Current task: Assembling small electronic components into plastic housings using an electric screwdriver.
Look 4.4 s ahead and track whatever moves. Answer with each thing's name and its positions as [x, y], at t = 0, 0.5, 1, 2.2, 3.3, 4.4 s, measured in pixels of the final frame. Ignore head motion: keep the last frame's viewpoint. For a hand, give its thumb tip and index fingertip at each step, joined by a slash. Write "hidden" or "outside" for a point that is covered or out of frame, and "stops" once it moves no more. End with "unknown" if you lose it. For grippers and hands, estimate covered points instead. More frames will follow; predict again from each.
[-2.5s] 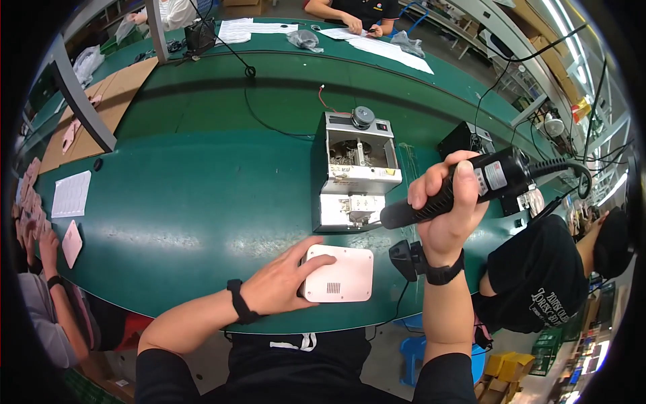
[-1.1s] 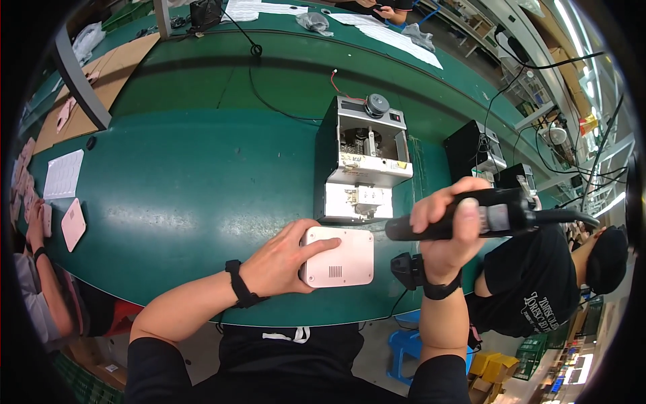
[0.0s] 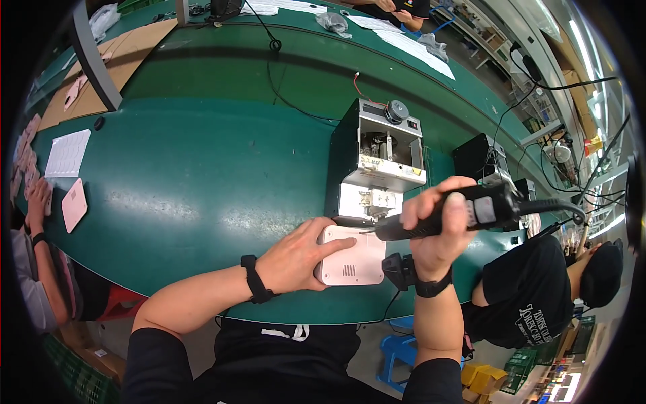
black electric screwdriver: [449, 214] [462, 221] [442, 225] [471, 217] [458, 260] [436, 280]
pale pink plastic housing: [351, 256] [368, 256] [370, 257] [342, 249] [342, 248] [347, 248]
left hand: [325, 282]/[354, 242] [338, 283]/[371, 243] [341, 282]/[369, 246] [317, 276]/[343, 236] stops
right hand: [456, 195]/[444, 182] [486, 203]/[467, 187] [450, 217]/[436, 197] [494, 197]/[473, 184] [474, 252]/[459, 233] [450, 286]/[435, 256]

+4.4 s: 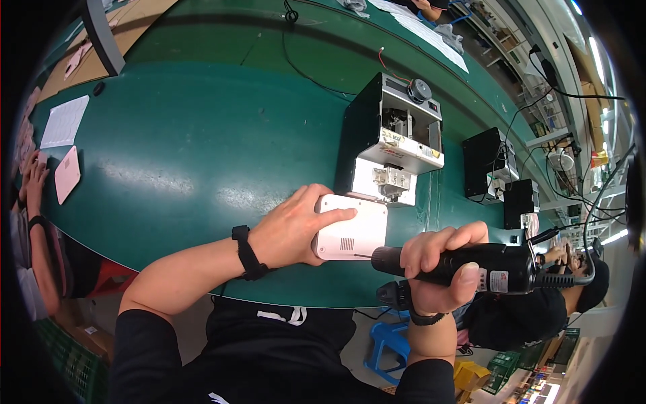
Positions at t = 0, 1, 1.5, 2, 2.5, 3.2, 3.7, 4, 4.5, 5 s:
black electric screwdriver: [456, 266] [471, 248] [426, 276] [457, 280] [486, 385] [475, 267] [463, 257] [469, 269] [480, 253] [493, 181]
pale pink plastic housing: [350, 228] [348, 227] [350, 229] [360, 230] [447, 261] [488, 231] stops
pale pink plastic housing: hidden hidden hidden hidden hidden hidden [87, 174] [87, 174] [245, 182] [345, 244]
left hand: [318, 256]/[352, 214] [321, 253]/[353, 211] [324, 254]/[355, 214] [321, 259]/[349, 213] [421, 241]/[413, 257] [343, 223]/[351, 227] [352, 227]/[363, 229] [337, 247]/[344, 217] [244, 226]/[244, 164] [317, 272]/[351, 232]
right hand: [472, 272]/[454, 240] [510, 241]/[482, 208] [432, 294]/[421, 238] [427, 294]/[435, 241] [469, 403]/[473, 370] [480, 249]/[477, 250] [480, 240]/[473, 243] [493, 254]/[483, 255] [493, 233]/[491, 227] [503, 155]/[493, 149]

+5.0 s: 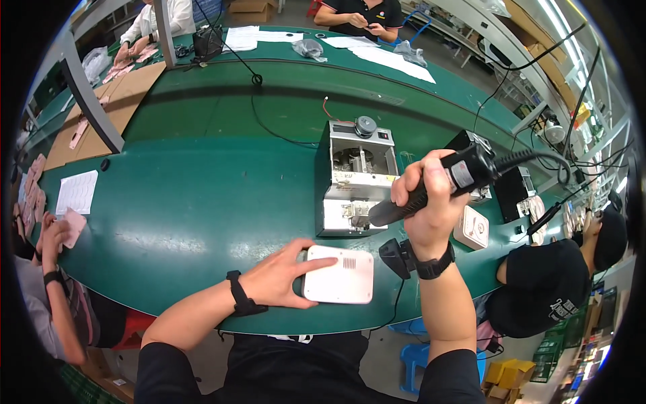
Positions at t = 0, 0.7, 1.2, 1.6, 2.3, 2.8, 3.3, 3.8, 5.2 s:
black electric screwdriver: [434, 187] [431, 207] [428, 209] [426, 214] [428, 214] [431, 185] [412, 202] hidden [381, 221]
pale pink plastic housing: [338, 275] [335, 269] [335, 268] [336, 270] [336, 272] [350, 267] [351, 267] [351, 266] [357, 271]
left hand: [313, 302]/[335, 263] [309, 294]/[329, 253] [307, 294]/[329, 252] [308, 295]/[329, 253] [306, 294]/[331, 254] [327, 293]/[347, 252] [328, 294]/[347, 253] [329, 294]/[346, 253] [338, 296]/[358, 259]
right hand: [435, 161]/[429, 158] [433, 186]/[425, 181] [428, 188]/[421, 182] [429, 197]/[422, 190] [433, 202]/[422, 196] [441, 159]/[427, 155] [414, 179]/[405, 176] unknown

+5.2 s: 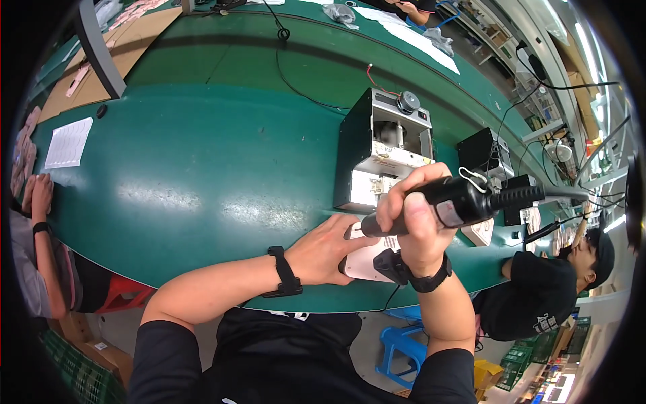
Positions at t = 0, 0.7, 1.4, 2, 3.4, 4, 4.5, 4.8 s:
black electric screwdriver: [431, 209] [475, 229] [475, 193] [462, 247] [474, 172] [464, 232] [503, 158] [522, 199]
pale pink plastic housing: [371, 251] [342, 236] [344, 238] [346, 239] [352, 238] stops
left hand: [348, 276]/[376, 240] [314, 263]/[338, 221] unknown
right hand: [421, 196]/[417, 182] [505, 211]/[479, 197] [503, 171]/[481, 163] [479, 237]/[460, 222] [494, 140]/[473, 137] [497, 210]/[462, 198] [554, 158]/[522, 128] [569, 190]/[539, 166]

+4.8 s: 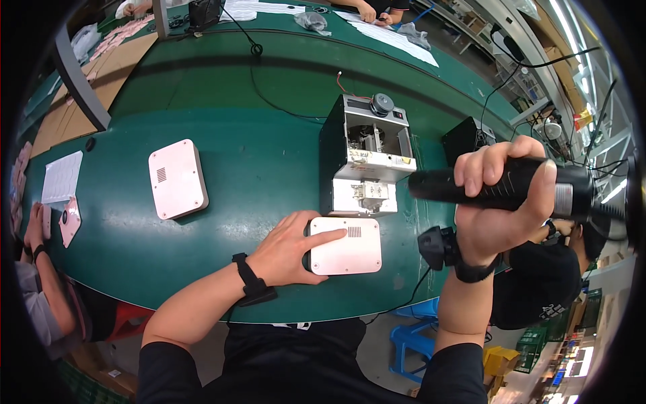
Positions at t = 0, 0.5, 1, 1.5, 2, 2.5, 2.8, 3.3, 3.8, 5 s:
black electric screwdriver: [502, 186] [450, 198] [449, 200] [424, 255] [405, 282] [454, 185] [443, 238] [387, 273] [504, 289] [496, 271]
pale pink plastic housing: [344, 245] [339, 243] [337, 248] [338, 246] [336, 248] [360, 253] [359, 249] [355, 251] [387, 253] [473, 237]
pale pink plastic housing: [178, 180] [178, 180] [178, 180] [178, 180] [178, 180] [178, 180] [178, 180] [178, 180] [178, 180] [279, 241]
left hand: [320, 274]/[343, 233] [323, 271]/[345, 231] [323, 274]/[344, 234] [323, 272]/[346, 232] [322, 273]/[345, 233] [345, 276]/[368, 237] [345, 274]/[367, 235] [344, 276]/[368, 236] [357, 281]/[365, 239] [267, 267]/[281, 227]
right hand: [552, 169]/[517, 150] [480, 165]/[451, 165] [486, 166]/[451, 163] [455, 244]/[425, 224] [391, 292]/[397, 252] [483, 154]/[458, 148] [480, 211]/[445, 199] [363, 281]/[376, 246] [515, 308]/[489, 272] [526, 266]/[503, 247]

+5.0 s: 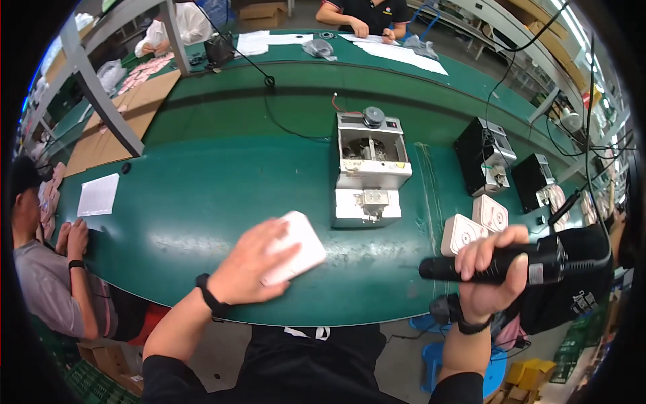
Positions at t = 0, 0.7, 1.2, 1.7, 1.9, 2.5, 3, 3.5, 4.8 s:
black electric screwdriver: [495, 266] [436, 171] [432, 199] [449, 183] [442, 184] [420, 187] [411, 188] [420, 193] [394, 188]
pale pink plastic housing: [291, 248] [344, 261] [349, 260] [354, 259] [360, 257] [360, 256] [360, 255] [363, 258] [376, 256]
left hand: [281, 273]/[292, 236] [321, 291]/[345, 252] unknown
right hand: [527, 256]/[502, 239] [437, 141]/[424, 143] [432, 174]/[422, 175] [452, 150]/[436, 151] unknown

